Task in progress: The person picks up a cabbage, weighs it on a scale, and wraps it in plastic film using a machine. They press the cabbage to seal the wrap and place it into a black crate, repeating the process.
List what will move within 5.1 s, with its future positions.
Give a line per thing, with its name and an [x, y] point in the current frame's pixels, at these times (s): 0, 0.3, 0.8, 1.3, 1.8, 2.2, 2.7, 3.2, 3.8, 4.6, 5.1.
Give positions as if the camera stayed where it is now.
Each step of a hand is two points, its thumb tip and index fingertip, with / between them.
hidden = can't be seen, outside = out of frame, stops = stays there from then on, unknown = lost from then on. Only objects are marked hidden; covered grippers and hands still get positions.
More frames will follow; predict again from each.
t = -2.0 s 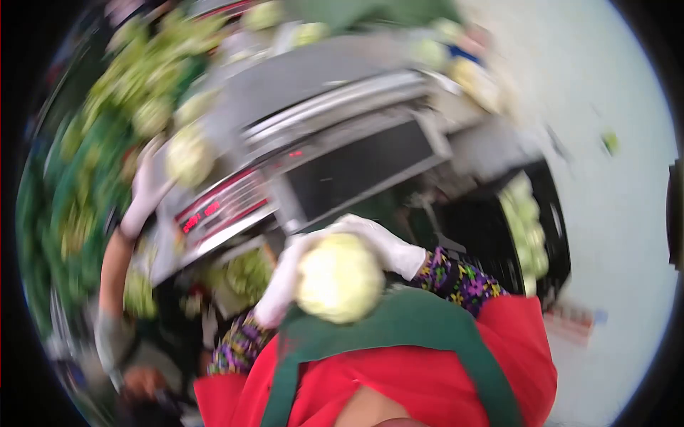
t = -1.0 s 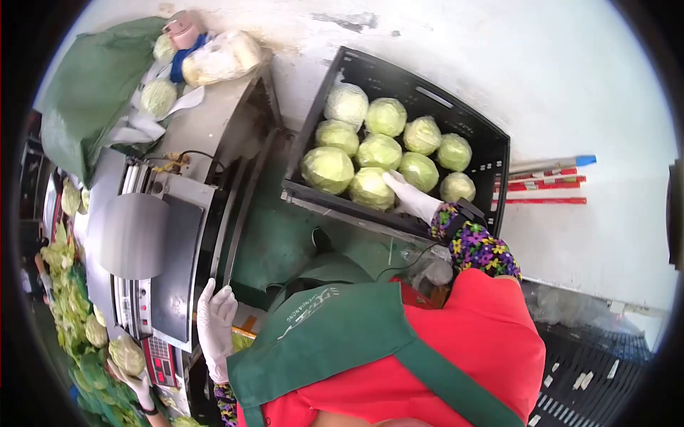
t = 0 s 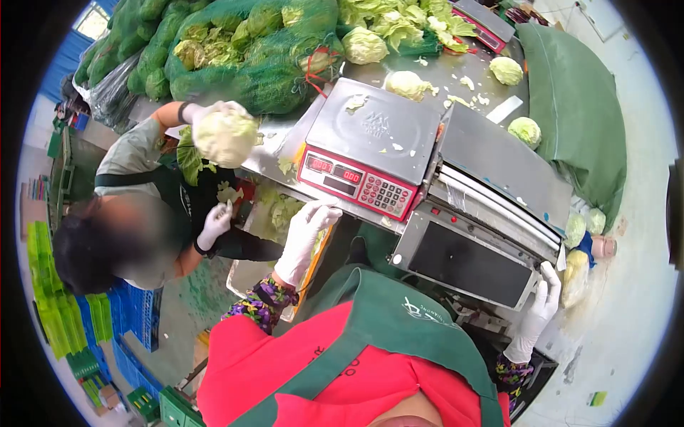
small pale cabbage: [405, 85] [405, 85] [414, 85] [393, 98] [387, 115] stops
white foam net sleeve: hidden hidden hidden hidden hidden hidden hidden hidden hidden [565, 242] [592, 247]
left hand: [327, 209]/[334, 203] [349, 167]/[352, 155] [422, 96]/[414, 65] [392, 110]/[409, 80] [394, 110]/[393, 62] [369, 93]/[353, 45] [394, 103]/[397, 62] [397, 109]/[405, 75] [372, 148]/[373, 108] [337, 176]/[310, 141] [380, 144]/[366, 93]
right hand: [545, 282]/[546, 267] [557, 266]/[556, 254] [566, 307]/[565, 300] [567, 275]/[563, 268] [563, 283]/[560, 277] [565, 285]/[562, 279] [560, 293]/[559, 287] [550, 309]/[550, 305] [574, 263]/[572, 259] [575, 253]/[575, 256] [601, 272]/[601, 270]

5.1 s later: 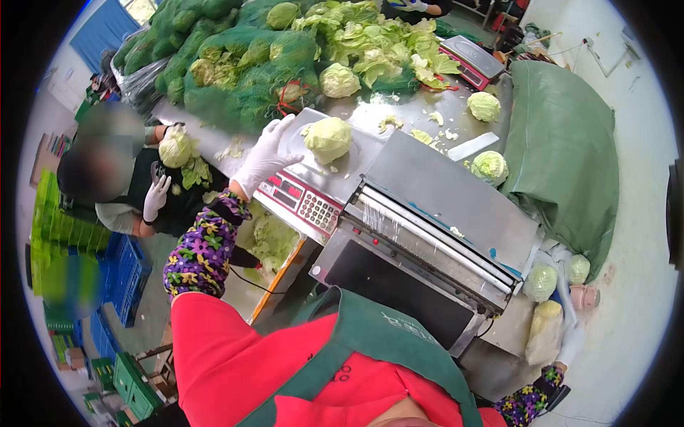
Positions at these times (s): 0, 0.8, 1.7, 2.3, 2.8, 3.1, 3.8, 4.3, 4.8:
small pale cabbage: [328, 139] [361, 100] [367, 119] stops
large pale green cabbage: [489, 168] [489, 168] [491, 171] [488, 127] [329, 127] [346, 135] [474, 209] stops
white foam net sleeve: [565, 296] [558, 297] [552, 296] [557, 306] [555, 271] [553, 281] [540, 305] hidden hidden
left hand: [300, 159]/[292, 117] [368, 102]/[358, 79] [498, 174]/[500, 144] [497, 132]/[492, 112] [333, 151]/[340, 111] [351, 164]/[344, 120] [484, 184]/[482, 194] [488, 194]/[476, 181] [479, 197]/[476, 180]
right hand: [574, 325]/[576, 323] [554, 324]/[549, 321] [550, 315]/[545, 314] [550, 326]/[546, 322] [547, 306]/[544, 300] [544, 314]/[537, 308] [537, 323]/[535, 322] [518, 251]/[528, 234] [481, 232]/[501, 215]

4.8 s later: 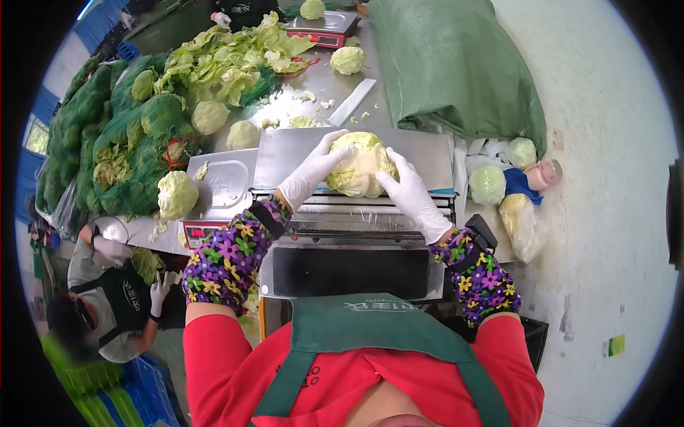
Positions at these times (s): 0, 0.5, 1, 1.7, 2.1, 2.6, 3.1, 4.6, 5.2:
large pale green cabbage: [360, 164] [354, 165] [362, 162] [354, 165] [354, 165] [352, 159] [356, 221] [355, 316] [333, 343]
clear plastic film: [353, 218] [353, 218] [353, 218] [351, 220] [349, 217] [352, 142] [344, 214] [351, 218] [351, 218]
left hand: [353, 148]/[348, 134] [333, 146]/[322, 125] [348, 154]/[345, 136] [260, 214]/[278, 200] [284, 220]/[293, 216] [312, 151]/[337, 131] [332, 235]/[346, 208] [341, 303]/[352, 308] [311, 289]/[336, 310]
right hand: [375, 178]/[392, 151] [389, 179]/[397, 156] [385, 189]/[390, 168] [441, 215]/[418, 198] [419, 226]/[421, 228] [398, 160]/[378, 129] [382, 230]/[370, 217] [369, 316]/[372, 316] [344, 295]/[353, 300]

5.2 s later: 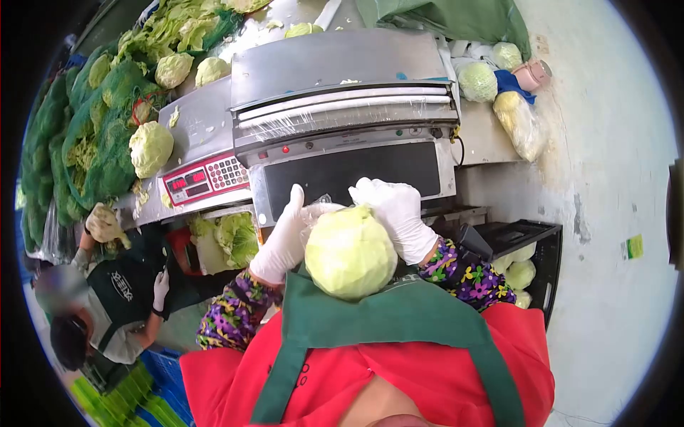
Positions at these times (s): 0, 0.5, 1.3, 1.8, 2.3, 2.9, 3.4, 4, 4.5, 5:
large pale green cabbage: [351, 253] [336, 287] [502, 344] [477, 325] [480, 324] hidden hidden hidden hidden hidden
large pale green cabbage: [151, 148] [151, 148] [151, 148] [151, 148] [151, 148] [151, 148] [149, 148] [152, 140] [224, 45] [286, 38]
left hand: [313, 190]/[347, 212] [328, 228]/[352, 227] [483, 290]/[482, 281] [483, 288]/[469, 274] [454, 279]/[454, 270] [239, 218]/[234, 190] [139, 154]/[115, 168] [130, 148]/[142, 143] [231, 74]/[181, 34] [288, 62]/[247, 12]
right hand: [353, 192]/[365, 197] [339, 252]/[331, 251] [518, 340]/[510, 332] [498, 326]/[483, 325] [525, 317]/[530, 314] [507, 170]/[512, 154] [494, 115]/[493, 105] [494, 124]/[489, 116] [489, 133]/[485, 123] [474, 114]/[469, 103]

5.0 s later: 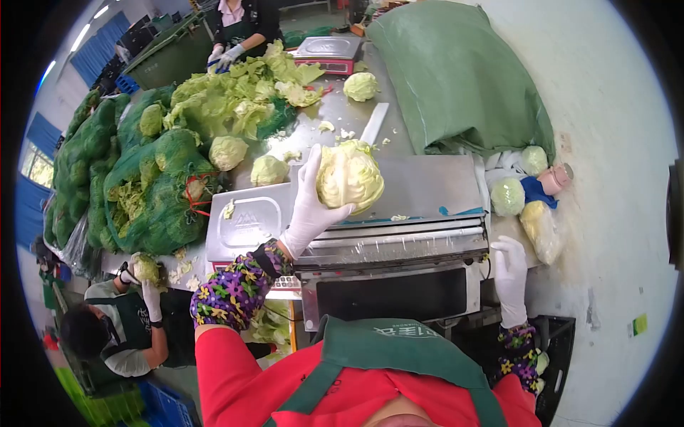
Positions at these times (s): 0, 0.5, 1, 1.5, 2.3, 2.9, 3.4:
large pale green cabbage: [348, 177] [388, 189] [362, 191] [357, 185] [388, 192] [388, 192] [400, 217]
clear plastic film: [390, 246] [390, 246] [390, 246] [390, 246] [386, 245] [396, 174] [400, 236]
left hand: [351, 206]/[316, 149] [387, 218]/[367, 159] [344, 231]/[340, 180] [357, 198]/[332, 161] [307, 251]/[332, 234] [355, 210]/[343, 152] [389, 205]/[387, 189]
right hand: [500, 255]/[498, 247] [478, 228]/[475, 222] [467, 226]/[452, 208] [406, 203]/[394, 170] [463, 234]/[441, 230] [468, 152]/[463, 133] [422, 240]/[413, 202]

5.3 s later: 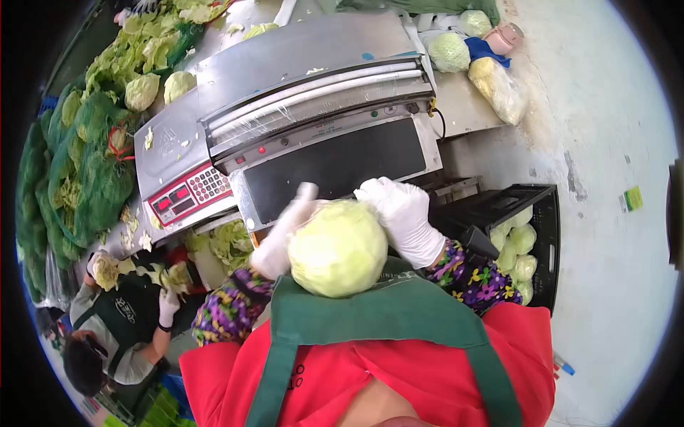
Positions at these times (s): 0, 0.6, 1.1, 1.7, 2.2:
large pale green cabbage: [338, 249] [361, 285] [517, 337] [485, 321] [485, 321]
left hand: [315, 191]/[350, 209] [376, 233]/[403, 261] [531, 302]/[528, 297] [529, 265]/[525, 260] [526, 205]/[522, 194]
right hand: [358, 193]/[367, 194] [409, 265]/[406, 242] [541, 333]/[534, 325] [507, 324]/[503, 326] [512, 317]/[510, 314]

